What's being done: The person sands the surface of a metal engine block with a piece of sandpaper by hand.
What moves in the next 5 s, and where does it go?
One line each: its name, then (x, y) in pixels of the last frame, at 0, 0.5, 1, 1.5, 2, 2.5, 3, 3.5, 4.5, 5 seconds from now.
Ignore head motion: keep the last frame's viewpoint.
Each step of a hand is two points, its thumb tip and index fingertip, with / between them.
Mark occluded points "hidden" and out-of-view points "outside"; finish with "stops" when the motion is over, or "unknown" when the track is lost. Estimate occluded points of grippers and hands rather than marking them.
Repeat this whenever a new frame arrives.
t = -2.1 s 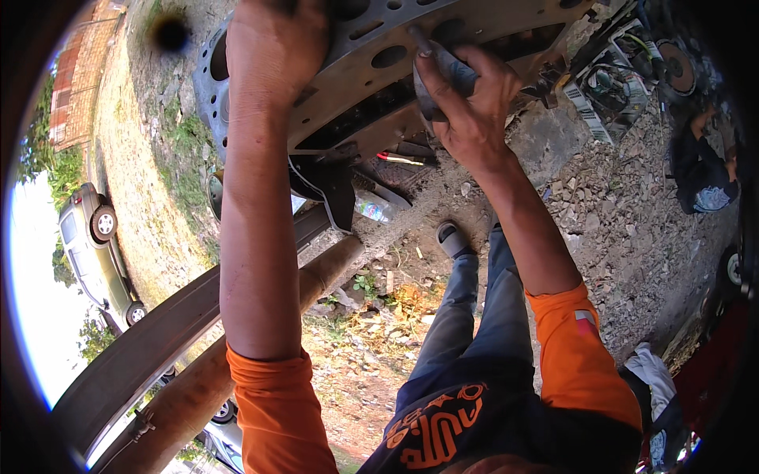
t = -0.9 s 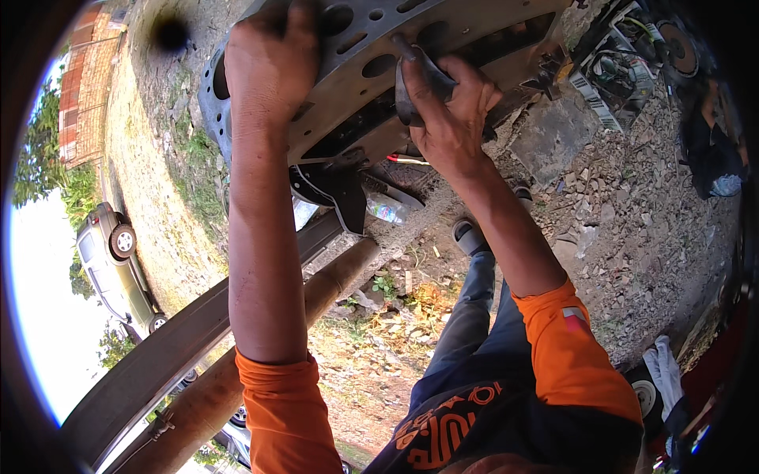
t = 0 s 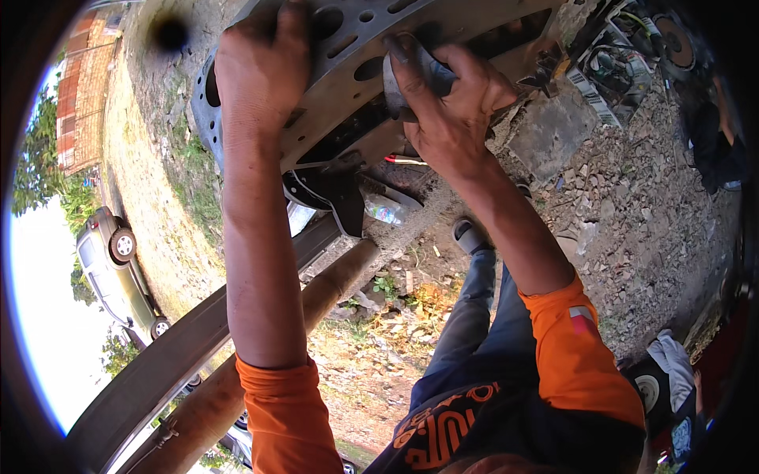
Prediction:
folded gray sandpaper: (425, 72) (425, 76) (420, 80) (418, 88) (414, 93) (414, 95) (412, 97) (419, 93) (411, 101) (410, 104)
right hand: (412, 97)/(382, 63) (408, 110)/(386, 67) (408, 111)/(381, 68) (401, 118)/(379, 79) (402, 125)/(375, 82) (400, 126)/(378, 82) (396, 128)/(373, 85) (399, 127)/(384, 76) (385, 128)/(387, 69) (384, 129)/(390, 71)

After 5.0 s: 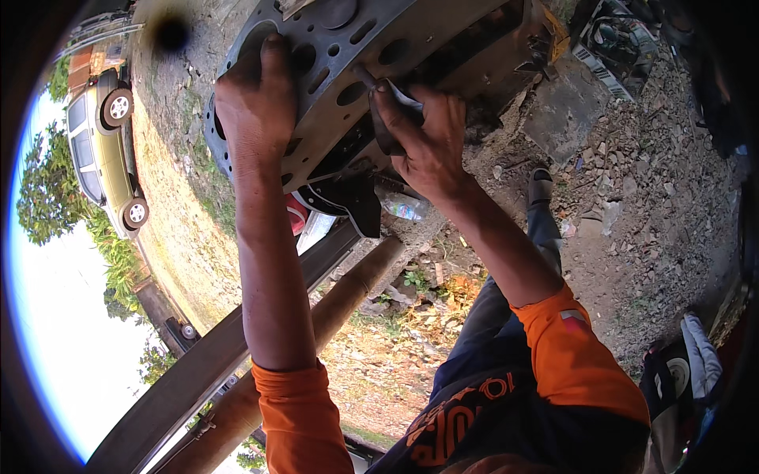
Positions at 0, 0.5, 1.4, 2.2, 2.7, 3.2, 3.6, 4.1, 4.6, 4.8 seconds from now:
folded gray sandpaper: (398, 108) (397, 108) (395, 108) (393, 100) (396, 101) (396, 106) (393, 99) (377, 125) (384, 113) (396, 96)
right hand: (381, 133)/(369, 84) (382, 136)/(369, 86) (387, 126)/(370, 84) (369, 133)/(368, 83) (373, 126)/(373, 76) (371, 131)/(369, 84) (372, 129)/(368, 78) (363, 142)/(353, 105) (359, 137)/(357, 98) (370, 123)/(376, 75)

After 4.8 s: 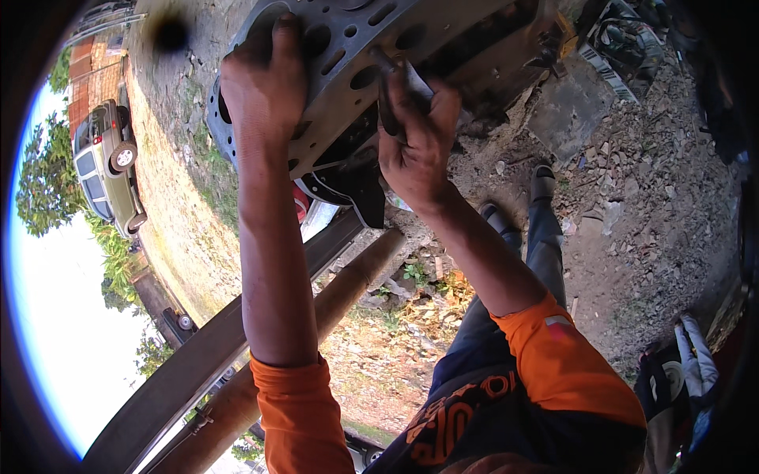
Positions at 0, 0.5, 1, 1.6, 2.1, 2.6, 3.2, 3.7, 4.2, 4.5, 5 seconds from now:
folded gray sandpaper: (409, 88) (404, 102) (397, 114) (414, 91) (406, 96) (380, 119) (421, 82) (405, 90) (385, 109) (393, 111) (409, 94)
right hand: (381, 114)/(391, 65) (377, 126)/(391, 79) (378, 132)/(385, 89) (377, 121)/(403, 69) (373, 131)/(400, 76) (356, 153)/(377, 98) (378, 118)/(407, 60) (372, 124)/(391, 68) (363, 141)/(376, 84) (368, 147)/(378, 94) (368, 145)/(389, 88)

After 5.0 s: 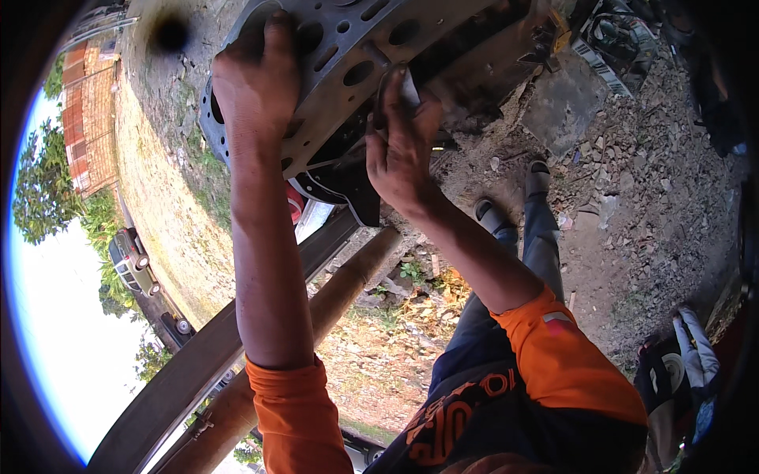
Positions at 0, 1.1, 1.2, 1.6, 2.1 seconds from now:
folded gray sandpaper: (403, 89) (384, 113) (420, 77) (370, 115) (377, 110)
right hand: (363, 141)/(384, 83) (364, 142)/(370, 92) (379, 109)/(406, 54) (352, 146)/(346, 98) (360, 144)/(347, 103)

